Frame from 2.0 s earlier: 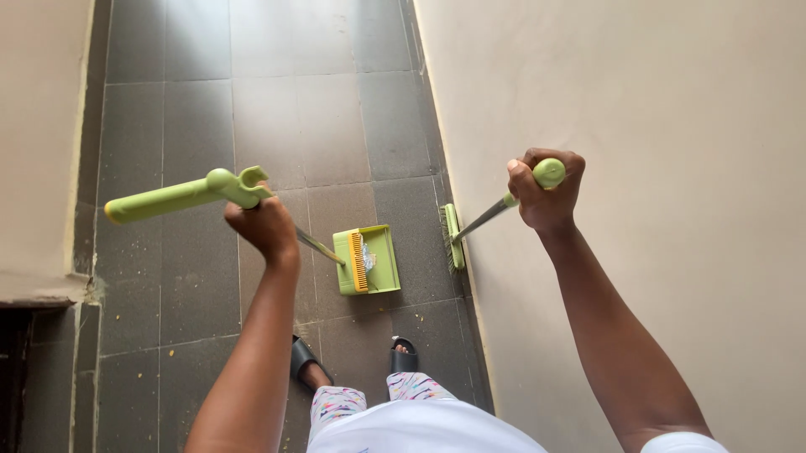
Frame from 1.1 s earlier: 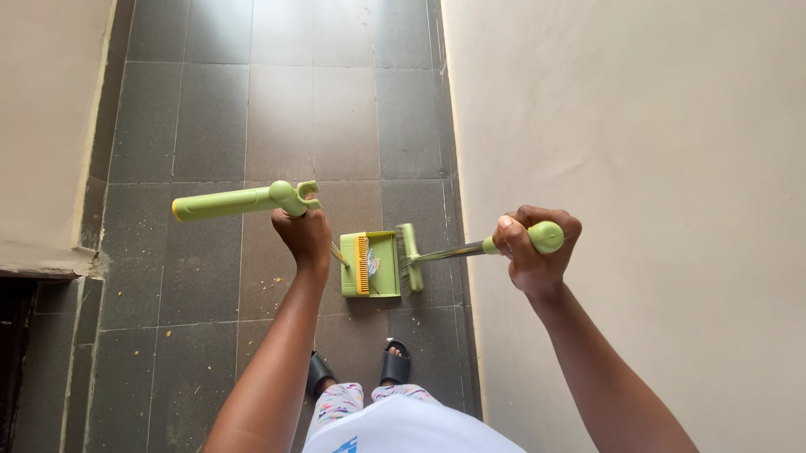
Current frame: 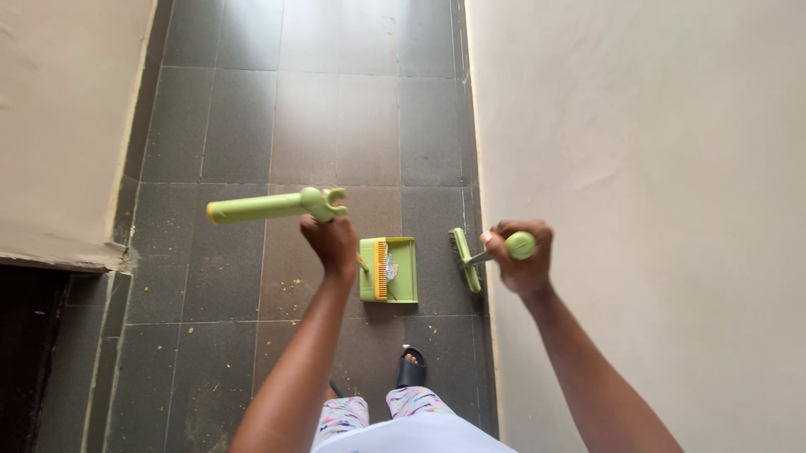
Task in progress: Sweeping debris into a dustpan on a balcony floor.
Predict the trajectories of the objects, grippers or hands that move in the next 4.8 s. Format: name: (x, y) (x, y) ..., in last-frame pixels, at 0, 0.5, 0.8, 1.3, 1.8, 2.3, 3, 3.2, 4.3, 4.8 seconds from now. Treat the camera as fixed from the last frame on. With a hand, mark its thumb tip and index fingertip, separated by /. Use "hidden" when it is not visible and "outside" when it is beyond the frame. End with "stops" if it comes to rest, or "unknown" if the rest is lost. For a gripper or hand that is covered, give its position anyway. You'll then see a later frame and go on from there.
green long-handled dustpan with orange comb: (385, 269) (353, 272) (300, 269) (264, 269) (256, 271) (245, 265) (258, 275) (263, 275) (173, 286) (133, 283)
green broom with metal pole: (480, 257) (426, 266) (430, 249) (334, 249) (314, 248) (313, 251) (376, 244) (382, 251) (318, 261) (168, 252)
left hand: (333, 197)/(336, 216) (302, 198)/(313, 208) (203, 179)/(221, 196) (194, 186)/(205, 208) (203, 186)/(210, 209) (202, 185)/(210, 210) (196, 183)/(200, 210) (198, 185)/(204, 209) (48, 197)/(60, 209) (58, 194)/(69, 215)
right hand: (490, 229)/(506, 256) (485, 236)/(487, 237) (449, 216)/(460, 246) (361, 202)/(362, 222) (358, 197)/(364, 228) (331, 216)/(334, 240) (402, 193)/(405, 221) (373, 199)/(376, 221) (308, 194)/(311, 220) (205, 201)/(210, 196)

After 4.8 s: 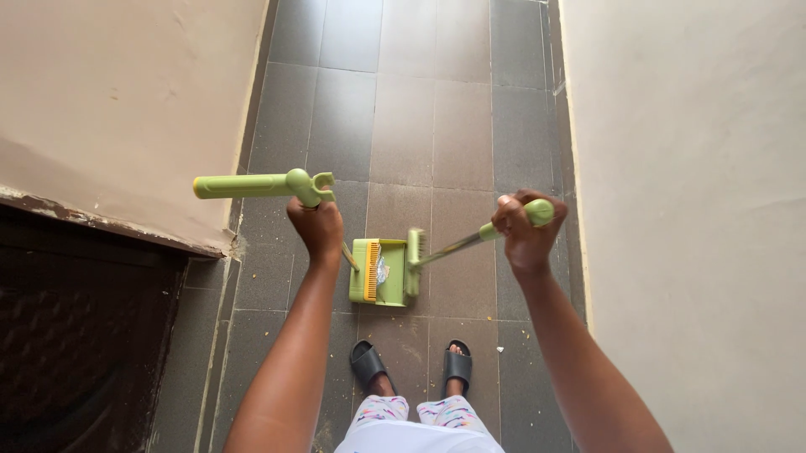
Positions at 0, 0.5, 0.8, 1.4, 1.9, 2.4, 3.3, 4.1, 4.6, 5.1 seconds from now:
green long-handled dustpan with orange comb: (378, 272) (369, 273) (367, 276) (352, 270) (340, 267) (322, 270) (282, 274) (288, 278) (296, 282) (308, 287)
green broom with metal pole: (458, 245) (478, 253) (457, 266) (459, 252) (411, 255) (424, 262) (355, 269) (358, 276) (405, 272) (377, 283)
left hand: (321, 183)/(329, 204) (335, 185)/(338, 209) (333, 185)/(336, 208) (322, 204)/(322, 220) (298, 189)/(302, 207) (254, 180)/(266, 196) (234, 182)/(238, 207) (239, 186)/(244, 208) (237, 185)/(243, 209) (224, 194)/(234, 208)
right hand: (505, 200)/(517, 196) (490, 218)/(498, 244) (458, 224)/(465, 246) (475, 221)/(484, 250) (426, 223)/(434, 246) (471, 229)/(473, 249) (444, 239)/(448, 252) (421, 254)/(430, 253) (448, 232)/(449, 242) (443, 247)/(452, 247)

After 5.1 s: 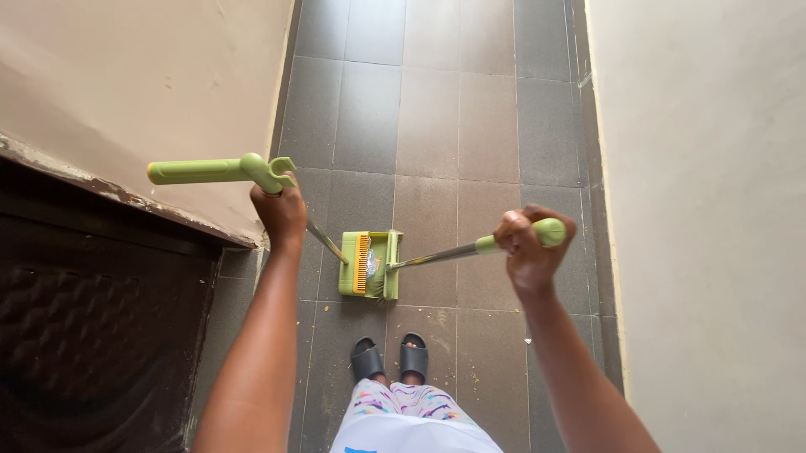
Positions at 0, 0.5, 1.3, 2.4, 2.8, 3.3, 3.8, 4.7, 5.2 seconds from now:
green long-handled dustpan with orange comb: (365, 264) (333, 257) (242, 254) (235, 271) (246, 287) (247, 317) (234, 328) (213, 343) (220, 348)
green broom with metal pole: (447, 254) (466, 251) (275, 249) (235, 237) (293, 187) (258, 255) (226, 207) (202, 215) (199, 287)
left hand: (286, 171)/(296, 185) (185, 148)/(199, 163) (170, 163)/(177, 179) (120, 225)/(138, 230) (115, 298)/(121, 303) (148, 352)/(150, 349) (118, 401)/(123, 392) (95, 409)/(99, 401) (127, 392)/(107, 396)
right hand: (515, 218)/(525, 217) (489, 213)/(490, 228) (341, 224)/(348, 217) (265, 188)/(306, 215) (266, 155)/(299, 167) (259, 199)/(284, 201) (213, 178)/(239, 184) (175, 173)/(195, 180) (180, 240)/(211, 232)

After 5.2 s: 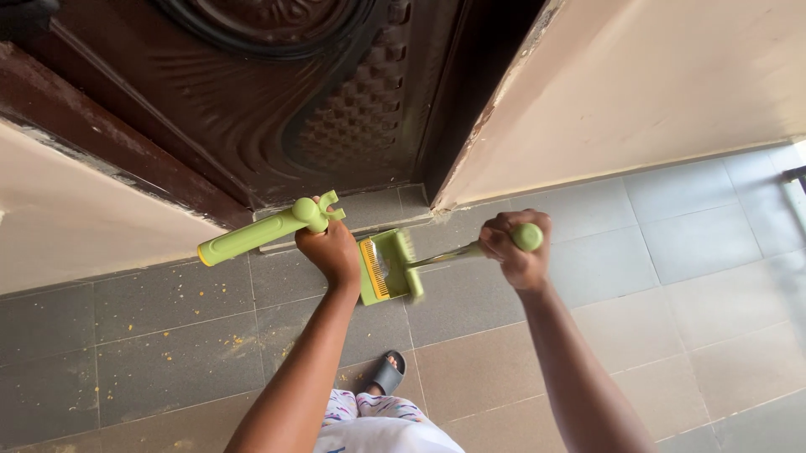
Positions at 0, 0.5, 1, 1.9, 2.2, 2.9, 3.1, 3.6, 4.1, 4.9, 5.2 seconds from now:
green long-handled dustpan with orange comb: (379, 268) (381, 268) (375, 267) (394, 399) outside outside outside outside outside outside outside
green broom with metal pole: (448, 255) (499, 246) (449, 251) outside outside outside outside outside outside outside outside
left hand: (330, 210)/(324, 197) (323, 199)/(323, 189) (317, 200)/(321, 193) (382, 268)/(374, 265) (460, 389)/(456, 399) outside outside outside outside outside outside
right hand: (488, 229)/(504, 253) (529, 208)/(540, 232) (495, 208)/(519, 235) outside outside outside outside outside outside outside outside

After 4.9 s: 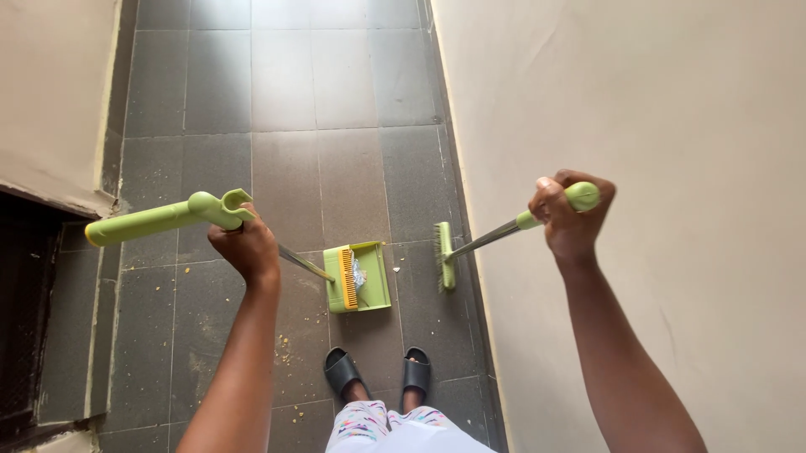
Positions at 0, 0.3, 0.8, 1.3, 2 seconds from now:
green long-handled dustpan with orange comb: (354, 277) (329, 271) (310, 279) (288, 265) (279, 270)
green broom with metal pole: (491, 235) (427, 246) (385, 252) (360, 230) (354, 235)
left hand: (245, 204)/(260, 221) (238, 210)/(248, 223) (210, 199)/(227, 223) (211, 183)/(219, 200) (222, 180)/(224, 206)
right hand: (545, 181)/(558, 213) (435, 208)/(443, 231) (451, 207)/(452, 208) (366, 185)/(380, 208) (351, 195)/(370, 224)

